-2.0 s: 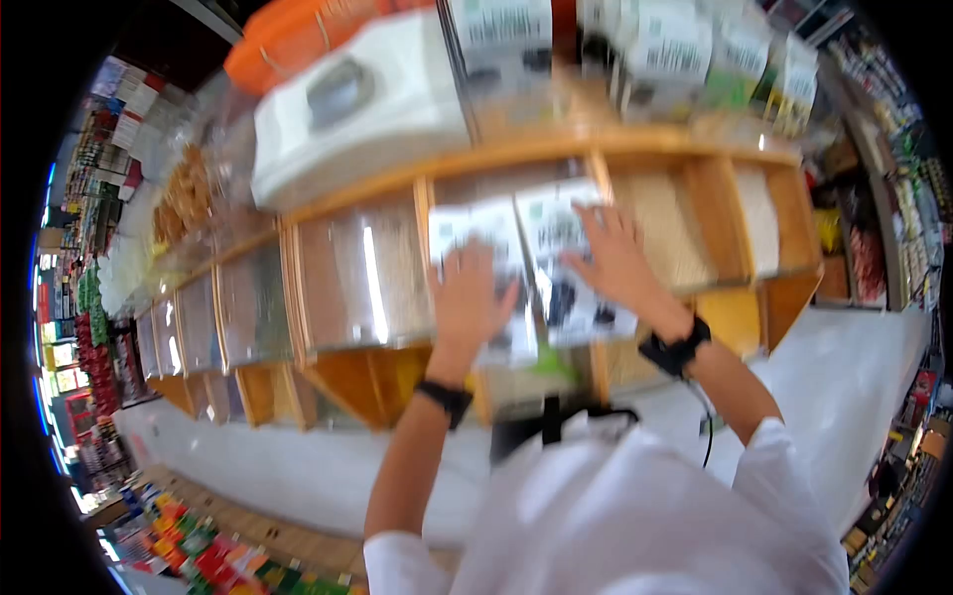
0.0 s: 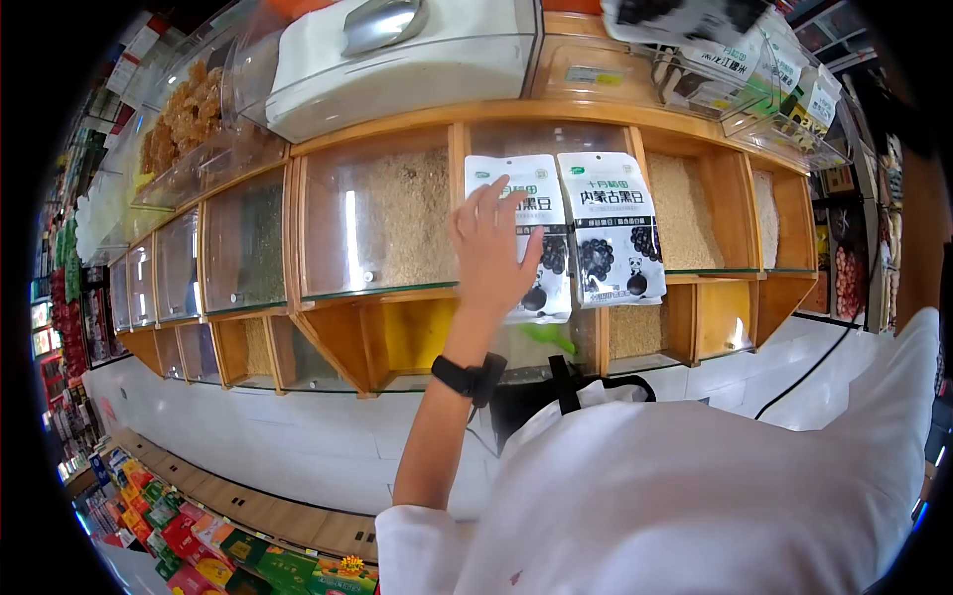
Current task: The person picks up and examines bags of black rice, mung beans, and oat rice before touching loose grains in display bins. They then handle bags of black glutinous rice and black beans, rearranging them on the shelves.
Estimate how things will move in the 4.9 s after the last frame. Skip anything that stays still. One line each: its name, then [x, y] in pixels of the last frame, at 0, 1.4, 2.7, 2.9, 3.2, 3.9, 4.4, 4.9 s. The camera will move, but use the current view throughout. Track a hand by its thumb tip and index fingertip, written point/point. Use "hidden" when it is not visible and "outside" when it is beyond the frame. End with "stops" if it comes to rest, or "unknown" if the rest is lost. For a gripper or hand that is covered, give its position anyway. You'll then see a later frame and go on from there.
white bag of black beans: [682, 18] [581, 197] [452, 267] [467, 293] [487, 298] [530, 310] [566, 294] [614, 231]
white bag of black beans: hidden [626, 256] [642, 231] [635, 232] [640, 266] hidden hidden hidden
white bag of black beans: hidden hidden [451, 271] [465, 298] [515, 307] [638, 301] [671, 234] [673, 218]
left hand: [536, 228]/[521, 194] [583, 249]/[531, 187] [461, 309]/[441, 276] [469, 342]/[450, 301] [516, 352]/[500, 307] [541, 327]/[519, 304] [548, 327]/[525, 297] [582, 222]/[583, 220]

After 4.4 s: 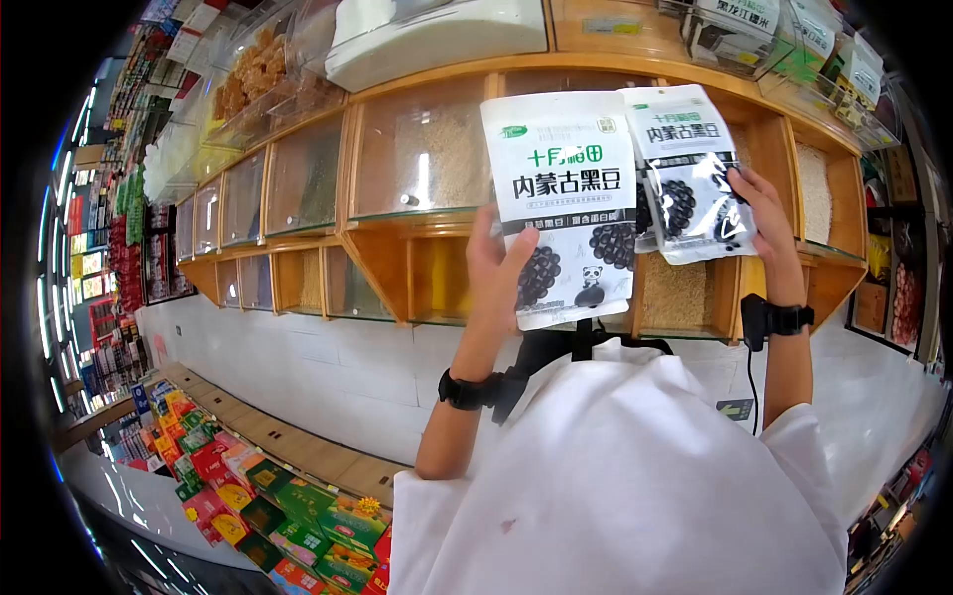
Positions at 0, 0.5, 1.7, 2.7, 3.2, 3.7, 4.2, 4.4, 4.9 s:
white bag of black beans: [563, 205] [599, 153] [699, 170] [695, 164] [688, 170] outside outside outside outside
white bag of black beans: [689, 173] [690, 157] [691, 115] [685, 112] hidden hidden hidden hidden hidden
left hand: [534, 225]/[519, 201] [569, 132]/[576, 135] [656, 171]/[594, 67] [659, 183]/[622, 73] [595, 176]/[563, 110] [561, 182]/[541, 132] stops
right hand: [730, 169]/[718, 162] [707, 153]/[704, 148] [699, 177]/[726, 112] [727, 134]/[721, 87] [725, 94]/[725, 79] unknown

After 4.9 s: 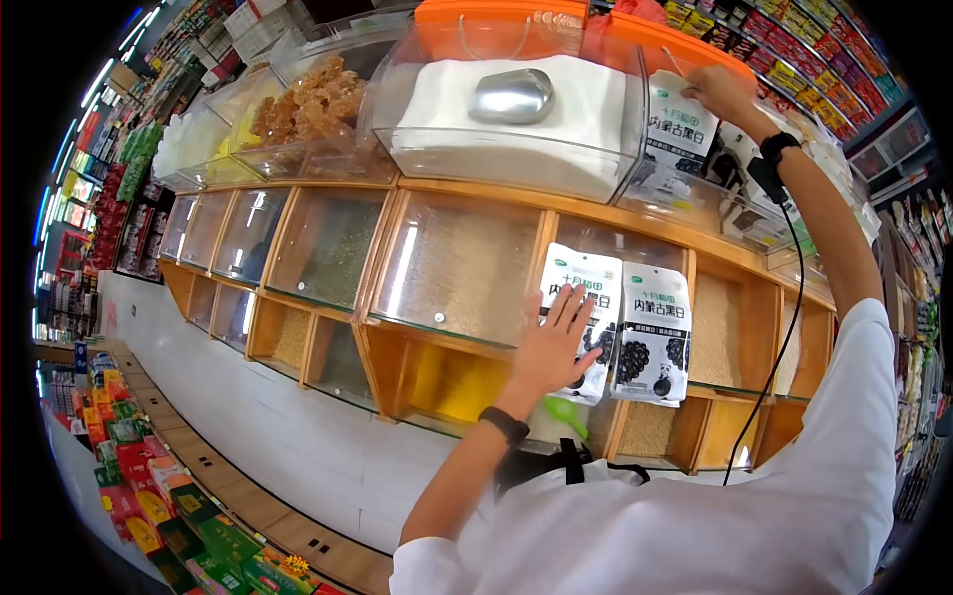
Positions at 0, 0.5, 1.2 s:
white bag of black beans: [675, 137] [674, 138] [681, 160]
left hand: [596, 345]/[588, 296] [601, 342]/[593, 293] [580, 318]/[547, 294]
right hand: [687, 90]/[688, 82] [695, 87]/[697, 79] [663, 336]/[689, 323]

